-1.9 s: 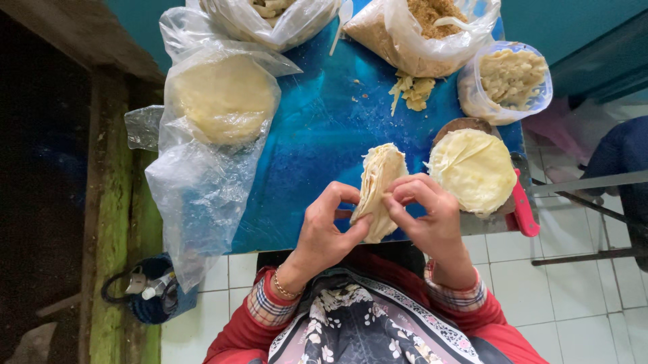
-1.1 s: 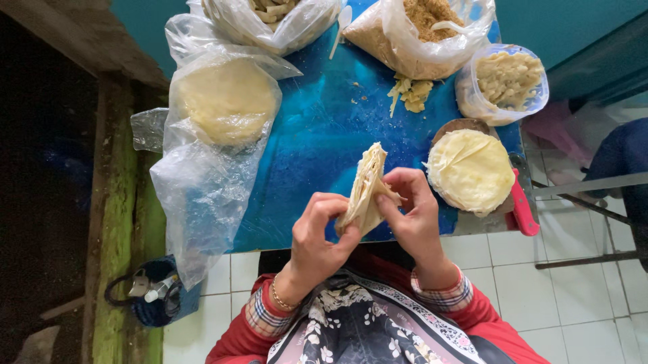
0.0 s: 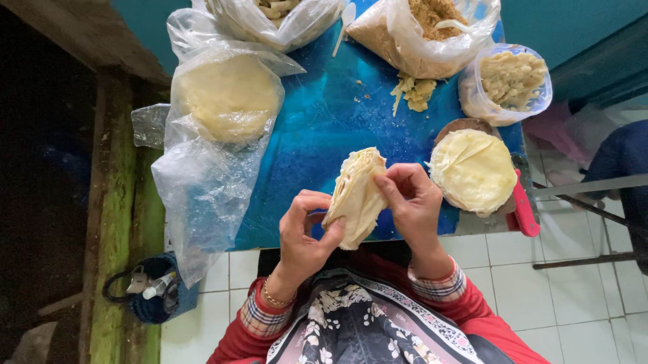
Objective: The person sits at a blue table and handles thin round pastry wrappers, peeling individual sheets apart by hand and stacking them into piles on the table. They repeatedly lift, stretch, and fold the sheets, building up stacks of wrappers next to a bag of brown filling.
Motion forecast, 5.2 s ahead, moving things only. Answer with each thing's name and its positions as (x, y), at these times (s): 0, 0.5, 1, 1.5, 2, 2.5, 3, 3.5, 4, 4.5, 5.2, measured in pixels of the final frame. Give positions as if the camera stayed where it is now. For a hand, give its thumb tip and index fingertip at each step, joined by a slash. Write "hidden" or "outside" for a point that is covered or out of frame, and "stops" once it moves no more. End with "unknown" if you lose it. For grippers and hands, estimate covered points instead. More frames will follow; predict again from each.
stack of round pastry wrappers: (356, 196) (359, 170) (352, 158) (346, 150) (338, 149) (359, 171) (335, 194) (330, 182) stops
thin round pastry wrapper: hidden hidden hidden hidden hidden (381, 171) (396, 174) (487, 152) (454, 250) (466, 173) (463, 172)
left hand: (342, 217)/(329, 204) (344, 198)/(327, 186) (342, 191)/(323, 178) (340, 191)/(318, 182) (336, 191)/(311, 181) (355, 207)/(336, 198) (309, 209)/(294, 197) (300, 185)/(290, 176) (426, 233)/(432, 217) (448, 152)/(447, 146) (431, 162)/(435, 148)
right hand: (381, 179)/(387, 177) (368, 199)/(367, 174) (355, 207)/(356, 181) (351, 200)/(359, 185) (369, 191)/(374, 171) (372, 174)/(382, 167) (412, 153)/(424, 154) (508, 139)/(506, 147) (455, 230)/(456, 222) (471, 147)/(477, 144) (480, 162)/(485, 145)

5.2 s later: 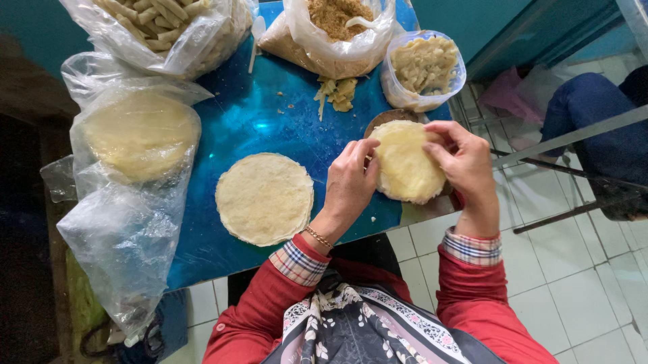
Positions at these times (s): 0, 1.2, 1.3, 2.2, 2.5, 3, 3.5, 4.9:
stack of round pastry wrappers: (264, 198) (264, 198) (268, 197) (286, 166) (284, 169) (286, 169) (287, 170) (291, 174)
left hand: (375, 156)/(376, 142) (245, 212)/(231, 194) (252, 215)/(235, 197) (300, 195)/(260, 160) (289, 202)/(259, 163) (292, 204)/(261, 163) (294, 204)/(259, 165) (297, 207)/(261, 168)
right hand: (424, 147)/(426, 130) (348, 198)/(348, 189) (316, 224)/(312, 213) (305, 207)/(306, 199) (312, 199)/(312, 186) (302, 205)/(306, 193) (304, 207)/(305, 199) (304, 203)/(298, 196)

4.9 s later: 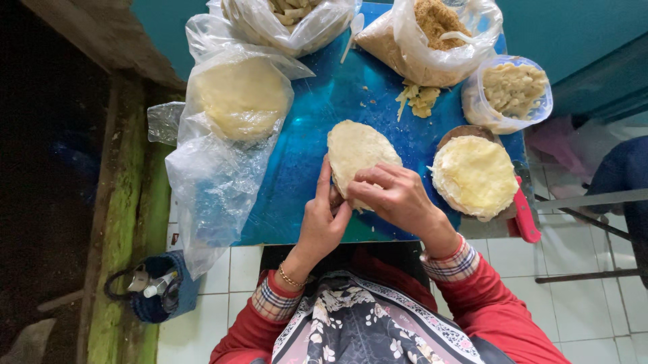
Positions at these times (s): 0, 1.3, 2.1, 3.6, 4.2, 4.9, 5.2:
left hand: (347, 199)/(322, 155) (375, 191)/(372, 191) (376, 201)/(374, 193) (370, 168)/(368, 166) (371, 172)/(365, 167) (370, 178)/(369, 162) (353, 183)/(348, 178)
right hand: (357, 197)/(355, 188) (381, 206)/(399, 199) (381, 201)/(388, 202) (382, 183)/(391, 185) (387, 181)/(388, 178) (367, 176)/(364, 151) (369, 180)/(367, 163)

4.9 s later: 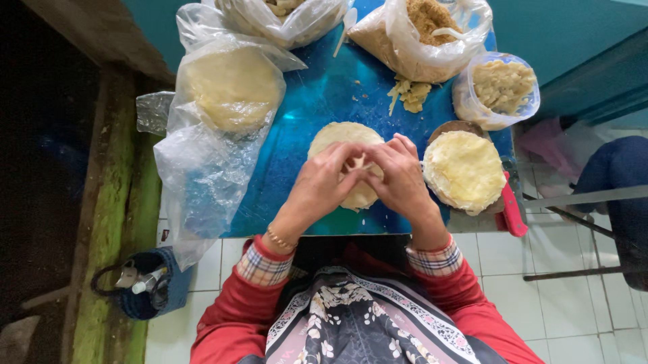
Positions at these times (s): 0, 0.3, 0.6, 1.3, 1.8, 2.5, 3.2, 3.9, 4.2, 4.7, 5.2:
left hand: (361, 172)/(361, 156) (345, 177)/(340, 173) (342, 175)/(327, 171) (330, 184)/(320, 190) (343, 190)/(323, 181) (335, 184)/(311, 165) (316, 184)/(312, 184) (329, 177)/(325, 176) (330, 181)/(321, 177) (328, 174)/(325, 170) (331, 160)/(328, 155)
right hand: (359, 171)/(357, 146) (361, 175)/(359, 158) (347, 177)/(352, 167) (341, 185)/(342, 176) (344, 175)/(347, 167) (345, 173)/(341, 165) (339, 187)/(345, 181) (339, 181)/(344, 168) (344, 164)/(350, 157) (336, 171)/(342, 158) (342, 161)/(349, 149)

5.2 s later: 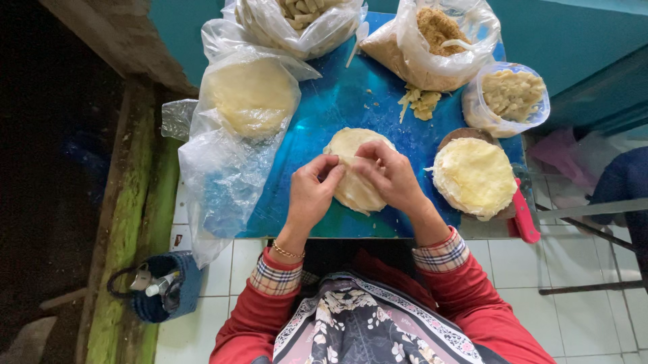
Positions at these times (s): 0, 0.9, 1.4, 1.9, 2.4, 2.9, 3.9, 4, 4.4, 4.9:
thin round pastry wrapper: (362, 168) (364, 166) (376, 167) (433, 154) (436, 157) (495, 152) (464, 176) (463, 173) (462, 176) (467, 177)
thin round pastry wrapper: hidden hidden hidden (360, 171) (375, 175) (369, 171) (363, 168) stops
left hand: (342, 167)/(339, 161) (356, 162)/(359, 155) (331, 167)/(330, 162) (321, 165)/(319, 160) (388, 174)/(391, 146) (365, 172)/(375, 143) (448, 147)/(445, 145) (445, 146)/(441, 144) (446, 147)/(443, 145) (444, 154)/(442, 142)
right hand: (353, 167)/(360, 155) (357, 166)/(370, 151) (392, 144)/(402, 143) (453, 135)/(468, 138) (436, 139)/(451, 138) (495, 144)/(507, 146) (485, 150)/(490, 150) (486, 151)/(491, 149) (491, 155)/(501, 153) (465, 215)/(473, 209)

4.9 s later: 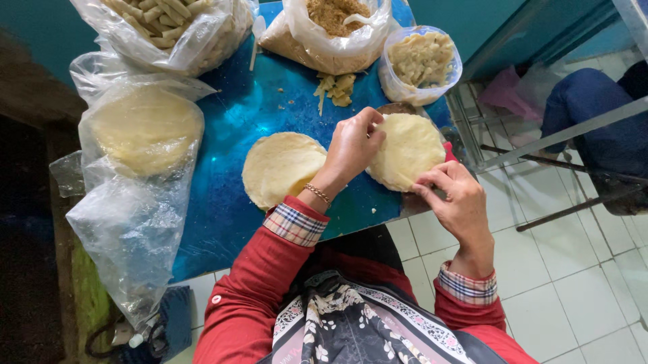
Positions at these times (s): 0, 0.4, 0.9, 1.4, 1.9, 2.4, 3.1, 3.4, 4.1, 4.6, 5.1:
stack of round pastry wrappers: (285, 171) (285, 171) (285, 171) (293, 173) (297, 172) stops
thin round pastry wrapper: (290, 173) (290, 173) (290, 173) (292, 183) (295, 189) (321, 217) (295, 174) (303, 179) (305, 195) (309, 193) (301, 195)
left hand: (383, 131)/(379, 120) (379, 139)/(376, 123) (317, 188)/(318, 183) (297, 194)/(285, 177) (273, 185)/(276, 170) (285, 198)/(286, 184) (269, 170)/(286, 152) (288, 183)/(286, 159) (300, 197)/(309, 191) (309, 203)/(313, 194) (301, 205)/(296, 203)
right hand: (416, 187)/(422, 180) (418, 193)/(423, 185) (376, 190)/(381, 182) (319, 174)/(318, 167) (306, 193)/(304, 171) (337, 219)/(336, 208) (321, 195)/(312, 192) (323, 220)/(314, 213) (314, 221)/(314, 212) (328, 196)/(327, 192) (313, 208)/(315, 206)

